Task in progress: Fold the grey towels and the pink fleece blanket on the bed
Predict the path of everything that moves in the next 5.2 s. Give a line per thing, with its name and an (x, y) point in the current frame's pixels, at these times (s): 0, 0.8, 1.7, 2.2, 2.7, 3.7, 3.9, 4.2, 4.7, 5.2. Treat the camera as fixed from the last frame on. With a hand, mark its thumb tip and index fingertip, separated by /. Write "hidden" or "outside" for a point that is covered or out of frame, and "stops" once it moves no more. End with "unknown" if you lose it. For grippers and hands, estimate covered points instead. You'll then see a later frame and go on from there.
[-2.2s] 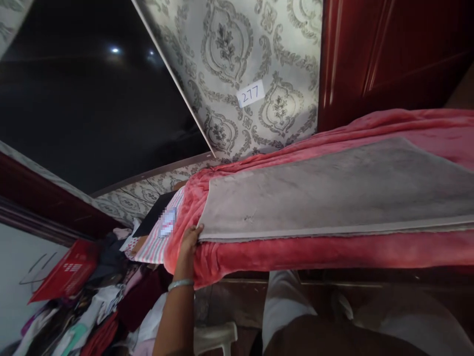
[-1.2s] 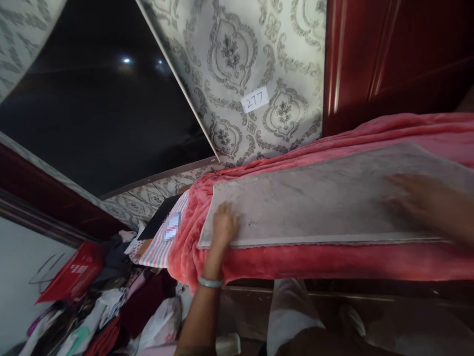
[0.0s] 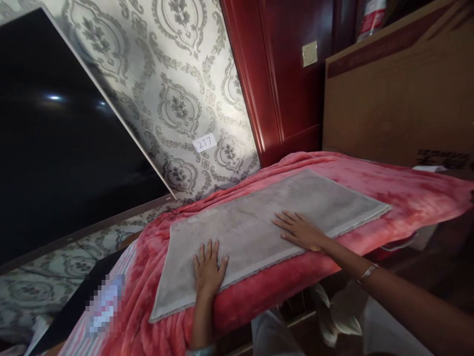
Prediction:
left hand: (224, 257)/(217, 242) (220, 255)/(215, 241) (244, 231)/(235, 221) (204, 252)/(195, 242) (211, 266)/(200, 254) (210, 285)/(200, 261) (210, 287)/(200, 261) (211, 288)/(197, 264) (208, 280)/(193, 265) (231, 218)/(225, 210)
right hand: (279, 236)/(271, 222) (282, 232)/(274, 218) (311, 222)/(304, 214) unknown

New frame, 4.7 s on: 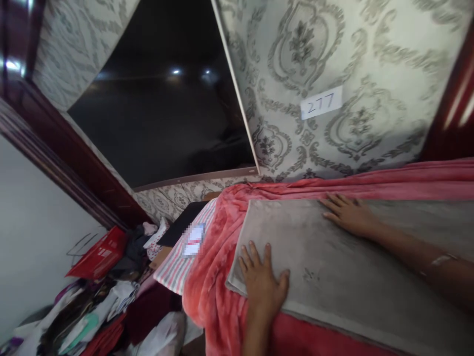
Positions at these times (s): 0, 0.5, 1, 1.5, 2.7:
left hand: (284, 274)/(267, 246) (338, 219)/(325, 202) (334, 215)/(318, 202) (404, 223)/(376, 205) (307, 205)/(298, 197)
right hand: (322, 215)/(318, 201) (453, 223)/(437, 205) (468, 226)/(452, 210) outside outside

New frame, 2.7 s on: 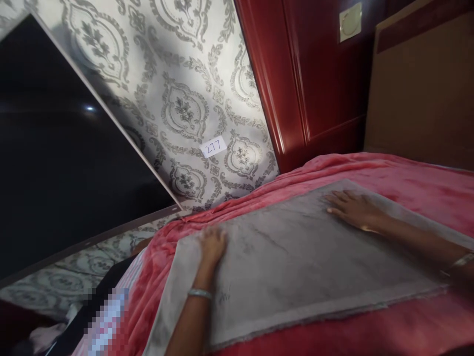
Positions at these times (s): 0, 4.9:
left hand: (223, 233)/(218, 227) (250, 295)/(231, 267)

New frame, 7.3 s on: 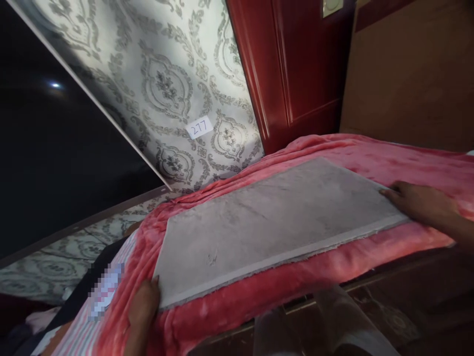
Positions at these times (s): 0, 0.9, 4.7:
grey towel: (259, 225) (274, 224) (280, 220)
left hand: (154, 278)/(154, 290) (229, 226)/(225, 214) (265, 258)/(264, 233)

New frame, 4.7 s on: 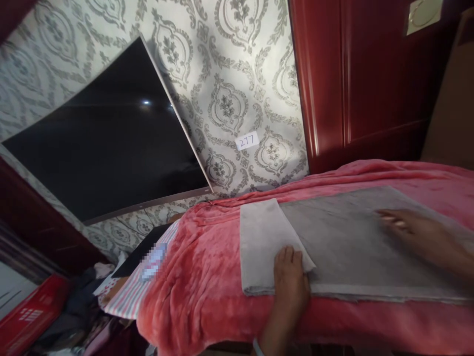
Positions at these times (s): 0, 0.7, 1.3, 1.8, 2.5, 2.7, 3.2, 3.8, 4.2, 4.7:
grey towel: (322, 245) (314, 252) (321, 254) (326, 250) (332, 253) (331, 252) (333, 249) (330, 247) stops
left hand: (299, 280)/(301, 253) (307, 275)/(315, 265) (321, 269)/(321, 265) (332, 270)/(334, 267) (341, 275)/(342, 273) (342, 278)/(344, 275) (297, 260)/(290, 234) (295, 262)/(285, 240) (294, 262)/(291, 249) (295, 266)/(296, 257)
right hand: (386, 223)/(374, 214) (272, 202)/(275, 206) (286, 205)/(288, 200) (295, 203)/(293, 194) (300, 205)/(297, 195) (299, 204)/(298, 196) (300, 206)/(295, 196) (286, 229)/(278, 219) (289, 220)/(282, 211) (284, 214)/(283, 205)

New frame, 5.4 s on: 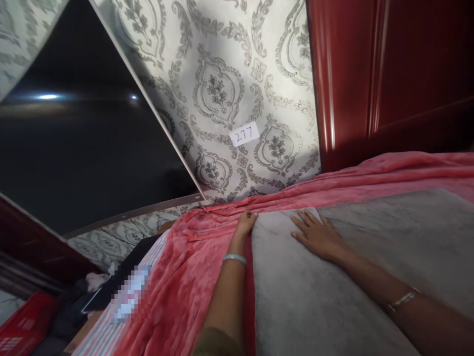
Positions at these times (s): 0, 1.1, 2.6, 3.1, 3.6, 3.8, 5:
grey towel: (363, 277) (363, 277) (363, 277) (365, 277) (340, 280) (329, 281) (319, 267)
left hand: (257, 214)/(256, 215) (267, 250)/(249, 232) (261, 248)/(245, 233) (256, 248)/(245, 236) (230, 249)/(242, 235) (235, 248)/(250, 237) (264, 231)/(266, 216)
right hand: (293, 232)/(291, 216) (302, 249)/(300, 230) outside outside unknown

